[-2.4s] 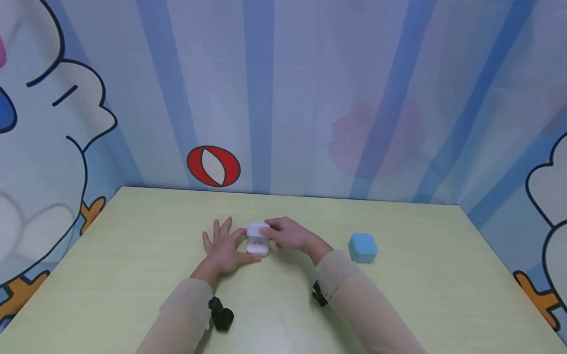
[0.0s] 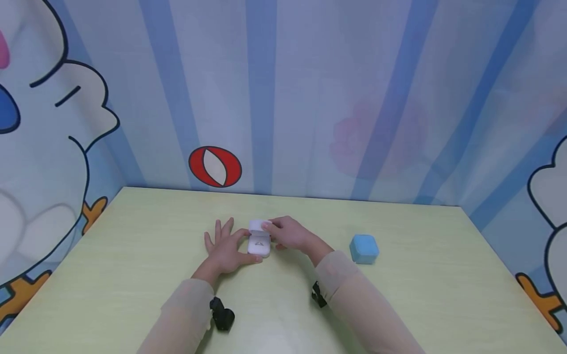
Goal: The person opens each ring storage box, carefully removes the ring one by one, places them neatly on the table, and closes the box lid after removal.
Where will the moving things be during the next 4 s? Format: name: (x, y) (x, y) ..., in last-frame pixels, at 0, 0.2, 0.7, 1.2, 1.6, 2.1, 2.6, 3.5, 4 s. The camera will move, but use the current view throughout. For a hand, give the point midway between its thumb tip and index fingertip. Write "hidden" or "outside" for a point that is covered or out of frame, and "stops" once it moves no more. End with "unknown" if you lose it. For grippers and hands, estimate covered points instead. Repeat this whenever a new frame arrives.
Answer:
right hand: (263, 221) (263, 221) (264, 221) (265, 220) (269, 220) (271, 224) (271, 231) (263, 237) (264, 238)

